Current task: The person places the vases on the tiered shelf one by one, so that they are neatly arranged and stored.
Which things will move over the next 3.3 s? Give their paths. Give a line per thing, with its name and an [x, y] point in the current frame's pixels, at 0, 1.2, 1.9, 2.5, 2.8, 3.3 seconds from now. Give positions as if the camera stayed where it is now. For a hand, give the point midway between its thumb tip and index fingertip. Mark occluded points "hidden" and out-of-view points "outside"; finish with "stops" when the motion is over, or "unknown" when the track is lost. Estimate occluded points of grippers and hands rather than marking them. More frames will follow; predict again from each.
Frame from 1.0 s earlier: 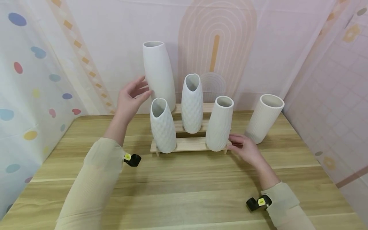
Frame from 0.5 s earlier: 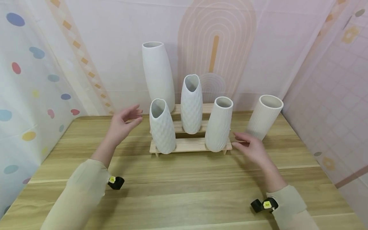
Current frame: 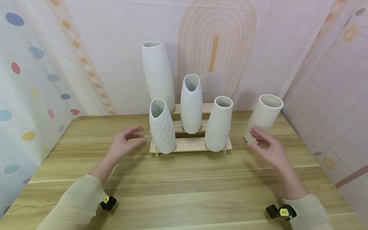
white cylindrical vase: [263, 118] [263, 118] [263, 119] [261, 118] [261, 102] hidden
left hand: [136, 132] [148, 144] stops
right hand: [241, 135] [264, 123] [254, 118] [251, 116] [250, 102] unknown

